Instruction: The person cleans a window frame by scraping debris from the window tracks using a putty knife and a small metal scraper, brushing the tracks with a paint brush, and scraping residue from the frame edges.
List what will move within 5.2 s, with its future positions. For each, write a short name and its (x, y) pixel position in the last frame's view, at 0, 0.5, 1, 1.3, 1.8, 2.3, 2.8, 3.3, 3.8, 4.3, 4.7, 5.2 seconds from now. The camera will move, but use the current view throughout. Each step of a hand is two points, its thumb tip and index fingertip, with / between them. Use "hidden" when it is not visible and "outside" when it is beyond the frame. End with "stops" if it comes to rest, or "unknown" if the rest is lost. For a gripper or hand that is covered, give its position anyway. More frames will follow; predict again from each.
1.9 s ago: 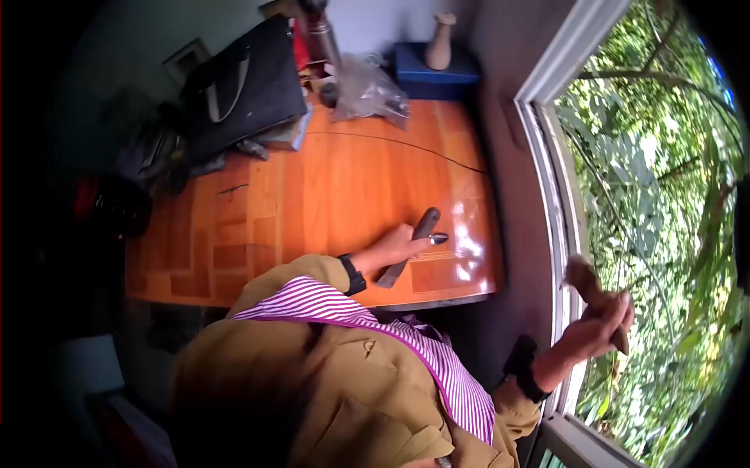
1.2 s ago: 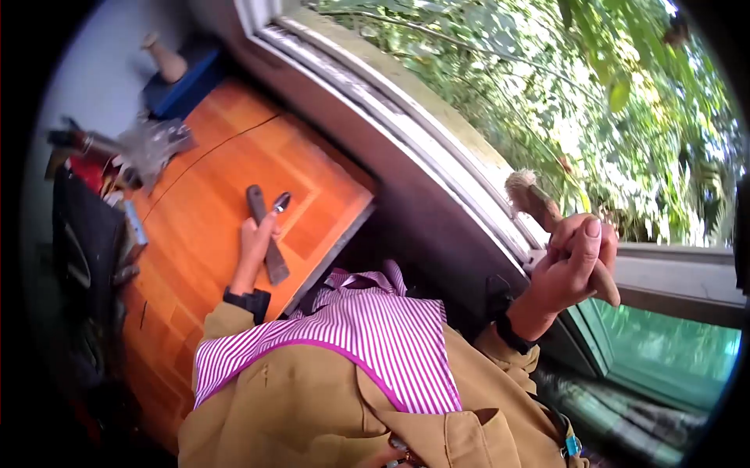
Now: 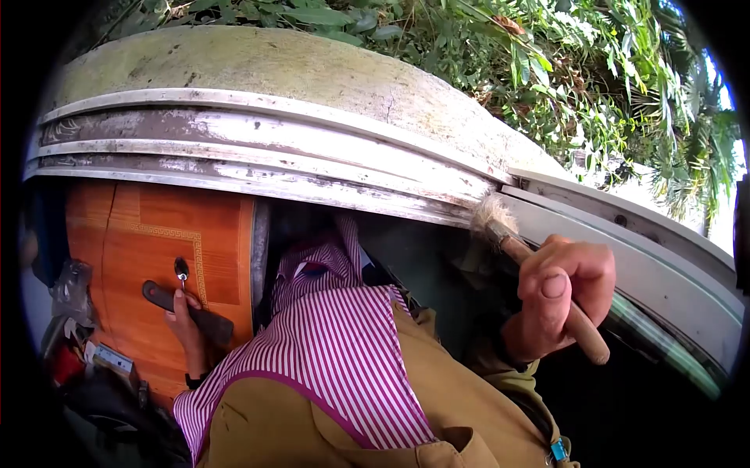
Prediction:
wooden-handled paint brush: (523, 255) (480, 223) (443, 222) (125, 153) (152, 207) (74, 159) hidden (72, 159) hidden hidden hidden hidden
right hand: (547, 267)/(551, 268) (472, 193)/(471, 188) (412, 193)/(397, 188) (115, 169)/(106, 170) (96, 176)/(83, 183) (62, 164)/(63, 166) unknown

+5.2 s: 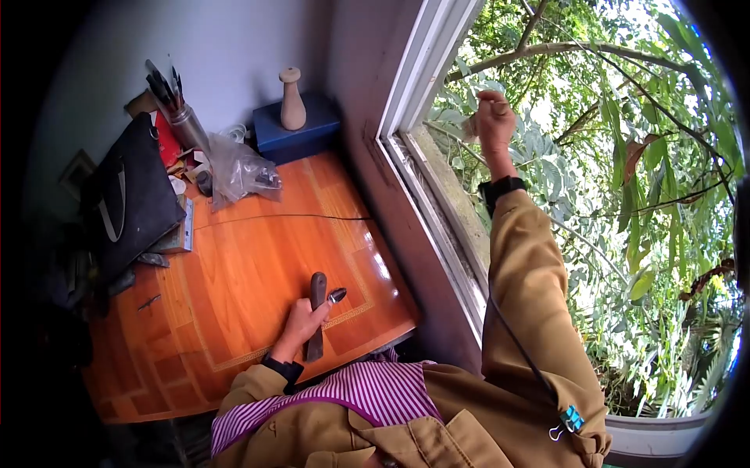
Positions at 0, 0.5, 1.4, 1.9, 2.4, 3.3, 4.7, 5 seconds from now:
wooden-handled paint brush: (480, 121) (473, 114) (478, 233) (493, 224) (459, 194) (443, 163) (423, 134) (428, 144)
right hand: (477, 102)/(470, 97) (471, 92)/(466, 87) (456, 204)/(462, 218) (475, 184)/(478, 201) (445, 163)/(453, 180) (431, 135)/(433, 150) (427, 139)/(423, 137) (430, 134)/(426, 137)

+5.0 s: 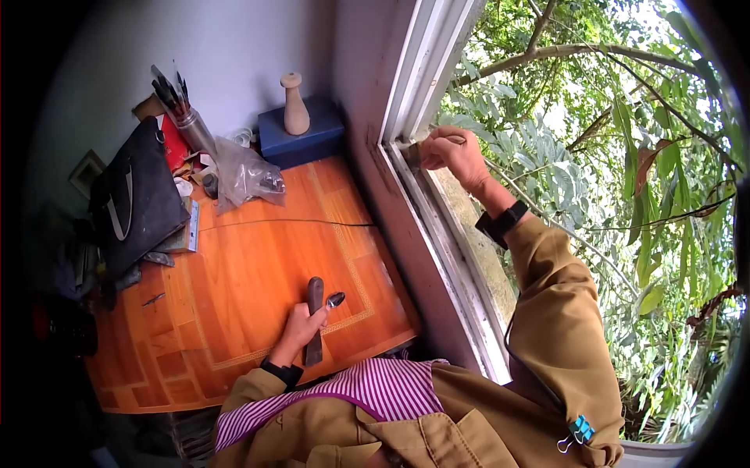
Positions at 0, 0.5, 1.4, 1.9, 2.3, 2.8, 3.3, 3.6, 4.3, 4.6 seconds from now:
wooden-handled paint brush: (428, 150) (437, 169) (437, 169) (437, 172) (411, 143) (403, 144) (401, 144) (404, 146) (427, 206) (444, 200)
right hand: (429, 139)/(426, 143) (437, 162)/(432, 166) (439, 159)/(433, 163) (437, 164)/(431, 168) (415, 145)/(409, 144) (406, 137)/(400, 143) (399, 143)/(394, 147) (405, 138)/(399, 145) (428, 203)/(426, 208) (459, 191)/(452, 195)

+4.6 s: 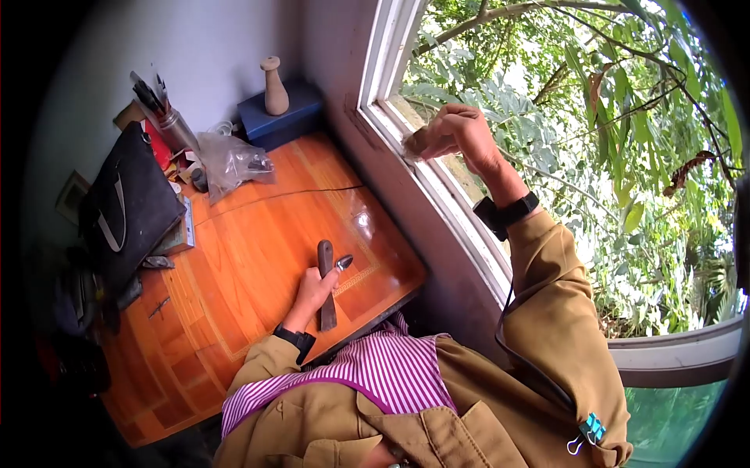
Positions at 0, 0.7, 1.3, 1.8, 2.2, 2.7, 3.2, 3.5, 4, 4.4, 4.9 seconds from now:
wooden-handled paint brush: (430, 136) (513, 150) (510, 183) (520, 213) (536, 219) (509, 203) (521, 289) (512, 152) (543, 187) (465, 191) (310, 247)
dark-handled putty knife: (326, 283) (327, 283) (326, 284) (326, 284) (326, 284) (327, 285) (327, 286) (326, 285) (328, 284) (316, 281) (278, 263)
small spoon-like metal scraper: (342, 264) (343, 266) (343, 267) (343, 267) (343, 267) (344, 267) (344, 268) (344, 266) (344, 264) (332, 259) (294, 226)
left hand: (337, 270)/(335, 285) (337, 270)/(335, 287) (337, 272)/(335, 288) (338, 271)/(335, 287) (338, 271)/(335, 286) (338, 272)/(334, 287) (338, 273)/(335, 289) (337, 273)/(334, 288) (337, 272)/(334, 287) (323, 266)/(324, 282) (270, 238)/(294, 257)
right hand: (441, 126)/(437, 130) (498, 155)/(492, 159) (508, 166)/(505, 171) (529, 206)/(522, 208) (547, 211)/(539, 208) (502, 207)/(501, 201) (508, 273)/(508, 277) (506, 136)/(502, 142) (535, 162)/(534, 170) (451, 197)/(455, 198) (328, 278)/(319, 262)

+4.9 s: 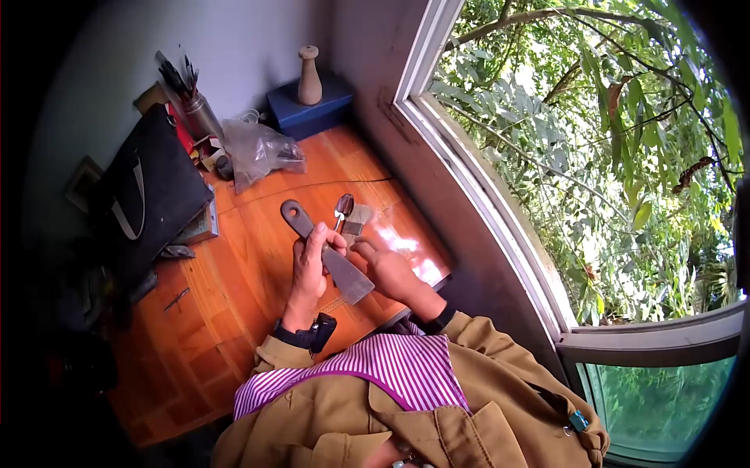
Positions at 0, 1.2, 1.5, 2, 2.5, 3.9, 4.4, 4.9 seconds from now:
dark-handled putty knife: (325, 249) (418, 227) (437, 223) (450, 152) (431, 152) (436, 147) (429, 149) (515, 147)
small spoon-like metal scraper: (342, 212) (414, 198) (417, 192) (378, 211) hidden (334, 236) (322, 240) (326, 249)
left hand: (318, 223)/(339, 243) (413, 234)/(410, 222) (416, 237)/(416, 208) (368, 228)/(367, 204) (367, 183)/(370, 192) (336, 243)/(343, 253) (324, 248)/(330, 257) (326, 257)/(332, 266)
right hand: (366, 266)/(358, 250) (408, 230)/(420, 223) (430, 230)/(438, 203) (445, 155)/(452, 136) (413, 174)/(423, 150) (434, 153)/(437, 141) (431, 154)/(435, 147) (512, 134)/(513, 132)

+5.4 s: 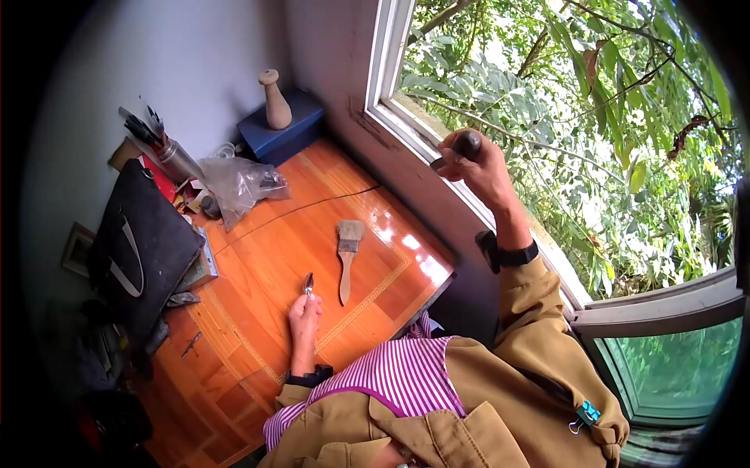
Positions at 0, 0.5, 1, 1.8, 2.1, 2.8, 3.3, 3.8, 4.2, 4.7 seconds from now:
dark-handled putty knife: (456, 152) (409, 168) (489, 111) (446, 111) (452, 111) (394, 150) (476, 91) (455, 128) (433, 129) (424, 122)
right hand: (446, 151)/(448, 149) (406, 172)/(405, 157) (483, 97)/(486, 95) (440, 98)/(442, 97) (449, 94)/(450, 94) (391, 154)/(391, 143) (462, 84)/(469, 81) (443, 126)/(445, 121) (423, 127)/(427, 120) (412, 123)/(416, 116)

